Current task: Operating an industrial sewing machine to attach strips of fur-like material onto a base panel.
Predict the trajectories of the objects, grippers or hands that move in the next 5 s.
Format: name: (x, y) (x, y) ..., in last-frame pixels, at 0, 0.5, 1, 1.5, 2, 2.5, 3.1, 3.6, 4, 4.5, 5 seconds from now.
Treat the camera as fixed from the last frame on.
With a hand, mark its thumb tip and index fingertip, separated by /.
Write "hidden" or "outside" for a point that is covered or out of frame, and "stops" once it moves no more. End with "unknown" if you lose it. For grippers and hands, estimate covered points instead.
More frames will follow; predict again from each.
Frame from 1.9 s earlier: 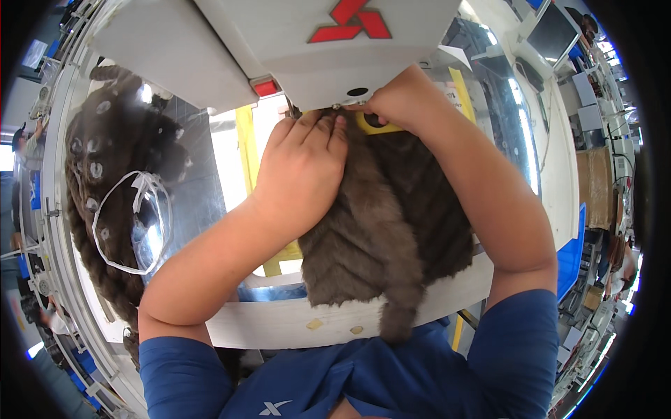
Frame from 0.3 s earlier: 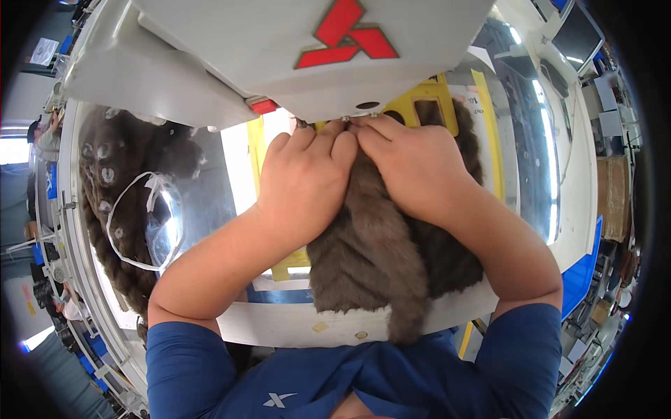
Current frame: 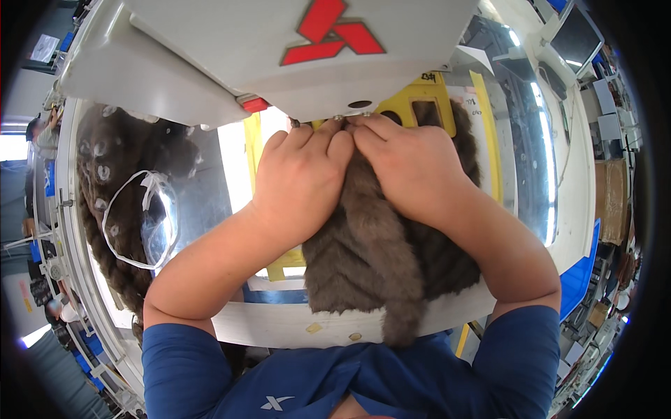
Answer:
brown chevron fur panel: (388, 220) (389, 219) (390, 211) (393, 211) (392, 213) (396, 211) (387, 205) (379, 200) (374, 203) (372, 204) (371, 219)
brown fur strip: (384, 236) (385, 233) (399, 234) (402, 233) (399, 236) (393, 234) (368, 229) (358, 233) (348, 231) (349, 231) (353, 239)
left hand: (324, 163)/(338, 135) (332, 161)/(345, 134) (362, 203)/(373, 165) (359, 204)/(368, 171) (353, 197)/(363, 168) (345, 185)/(364, 154) (330, 167)/(344, 138) (300, 176)/(308, 125) (292, 162)/(307, 116) (293, 169)/(312, 120) (293, 188)/(315, 135)
right hand: (374, 153)/(367, 142) (380, 152)/(368, 138) (390, 142)/(368, 127) (393, 138)/(369, 125) (388, 134)/(368, 128) (387, 117)/(364, 113) (373, 93)/(351, 91) (377, 139)/(344, 125) (359, 150)/(332, 135) (356, 153)/(334, 138) (361, 174)/(345, 164)

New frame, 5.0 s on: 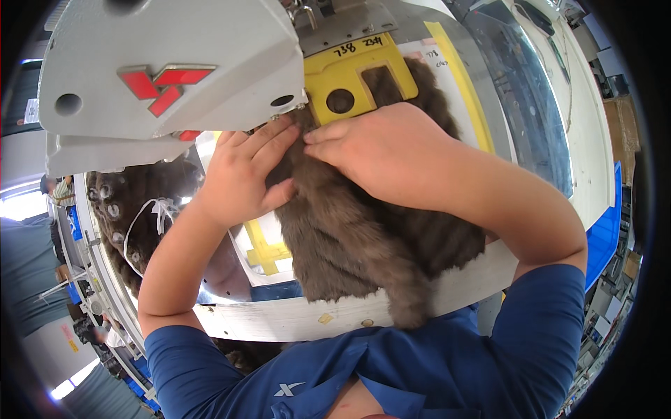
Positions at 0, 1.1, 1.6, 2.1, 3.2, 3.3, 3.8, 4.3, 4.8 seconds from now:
brown chevron fur panel: (369, 201) (376, 182) (307, 200) stops
brown fur strip: (351, 225) (368, 214) (335, 251) (195, 309) (260, 260) (264, 261) (267, 256) (276, 257) (275, 259)
left hand: (285, 185)/(293, 130) (302, 176)/(303, 122) (325, 267)/(354, 234) (191, 379)/(176, 336) (326, 347)/(323, 316) (332, 350)/(326, 320) (325, 345)/(320, 315) (372, 290)/(349, 279) (381, 298)/(374, 267)
right hand: (342, 159)/(326, 152) (388, 244)/(396, 221) (389, 335)/(380, 301) (354, 359)/(349, 331) (358, 341)/(378, 329) (357, 341)/(376, 329) (360, 342)/(375, 323) (375, 306)/(374, 256) (388, 298)/(397, 259)

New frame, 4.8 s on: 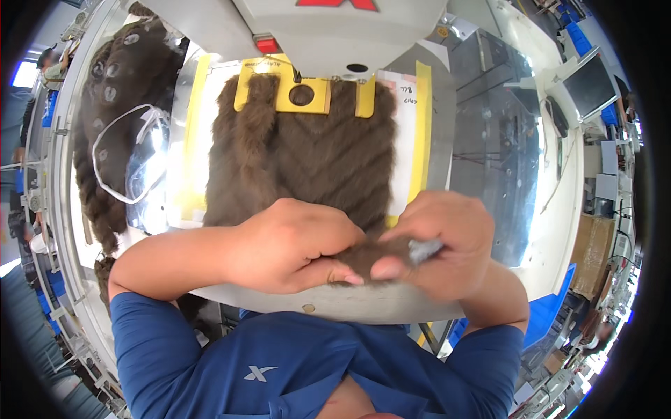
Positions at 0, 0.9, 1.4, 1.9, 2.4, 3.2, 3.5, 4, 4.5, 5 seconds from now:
brown chevron fur panel: (302, 159) (299, 176) stops
brown fur strip: (264, 204) (310, 205) (313, 206) (317, 217) (314, 221) (322, 214) (315, 214) stops
left hand: (348, 280)/(352, 247) (341, 165)/(350, 133) (342, 154)/(353, 123) (333, 135)/(343, 113) (328, 132)/(342, 107) (328, 131)/(336, 116) (326, 132)/(339, 113) (322, 129)/(327, 120) stops
right hand: (365, 277)/(388, 241) (354, 103)/(369, 84) (360, 101)/(375, 83) (357, 96)/(368, 74) (361, 85)/(369, 69) (385, 117)/(381, 96) (375, 140)/(362, 114) (372, 132)/(357, 107) (375, 137)/(362, 111) (375, 133)/(364, 114)

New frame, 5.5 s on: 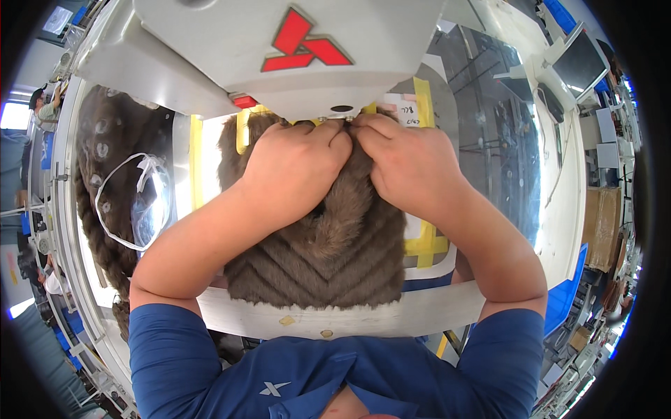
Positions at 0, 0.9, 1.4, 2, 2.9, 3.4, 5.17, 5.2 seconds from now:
brown chevron fur panel: (315, 212) (311, 213) (310, 207) (312, 194) (300, 194) (302, 194) (301, 211) (301, 207)
brown fur strip: (327, 243) (338, 241) (330, 244) (320, 222) (303, 221) (301, 222) (323, 233) (323, 229)
left hand: (327, 158)/(330, 150) (336, 186)/(348, 159) (335, 179)/(345, 158) (320, 160)/(325, 147) (293, 151)/(310, 115) (286, 150)/(304, 119) (308, 170)/(328, 133) (308, 170)/(327, 134)
right hand: (377, 156)/(365, 141) (394, 124)/(363, 122) (393, 117)/(367, 118) (380, 98)/(352, 98) (361, 153)/(343, 138) (361, 150)/(342, 136) (371, 166)/(348, 153) (371, 166)/(348, 152)

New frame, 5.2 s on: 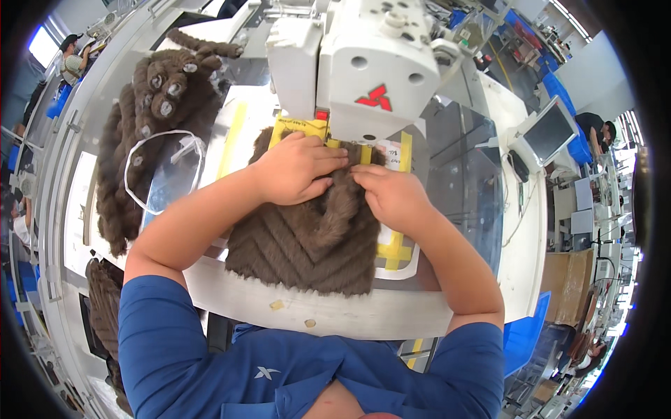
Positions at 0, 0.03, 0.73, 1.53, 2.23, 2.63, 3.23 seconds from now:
brown chevron fur panel: (309, 215) (310, 212) (351, 218) (337, 219) (329, 267) (328, 282) (468, 290)
brown fur strip: (323, 236) (324, 233) (351, 240) (343, 246) (323, 304) (324, 303) (454, 309)
left hand: (323, 184)/(344, 161) (323, 184)/(343, 161) (349, 250)/(352, 225) (349, 255)/(347, 235) (331, 315)/(330, 297) (273, 235)/(267, 194) (300, 248)/(319, 226)
right hand: (369, 191)/(354, 178) (369, 191)/(354, 178) (406, 200)/(399, 181) (542, 220)/(546, 177) (397, 216)/(400, 198) (383, 265)/(385, 249) (499, 294)/(510, 270)

